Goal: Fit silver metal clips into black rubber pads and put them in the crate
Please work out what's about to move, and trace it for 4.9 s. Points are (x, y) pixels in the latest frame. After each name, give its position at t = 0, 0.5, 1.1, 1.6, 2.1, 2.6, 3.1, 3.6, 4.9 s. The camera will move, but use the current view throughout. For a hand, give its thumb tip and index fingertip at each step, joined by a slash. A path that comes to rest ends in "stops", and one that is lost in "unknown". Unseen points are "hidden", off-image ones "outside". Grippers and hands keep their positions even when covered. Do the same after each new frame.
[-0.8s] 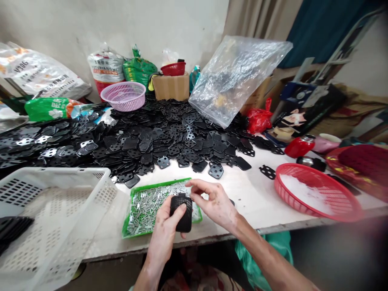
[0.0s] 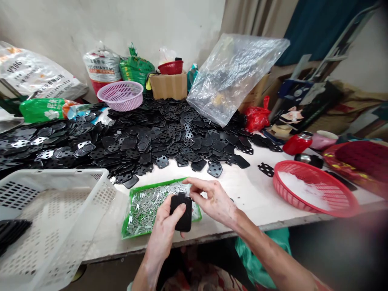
stack of black rubber pads: (181, 213) (179, 211) (183, 211) (183, 209) (184, 213) (189, 221) (196, 234) (212, 200) (224, 207)
left hand: (186, 201)/(185, 201) (181, 198)/(182, 197) (185, 200)/(186, 200) (188, 202)/(184, 198) (189, 203)/(189, 202) (193, 209)/(193, 208) (198, 218)/(201, 214) (199, 200)/(193, 185) (167, 204)/(169, 198)
right hand: (193, 192)/(182, 185) (186, 195)/(180, 190) (189, 190)/(189, 193) (191, 193)/(191, 195) (191, 198)/(188, 196) (194, 205)/(187, 192) (197, 210)/(190, 212) (215, 194)/(208, 182) (198, 155)/(198, 158)

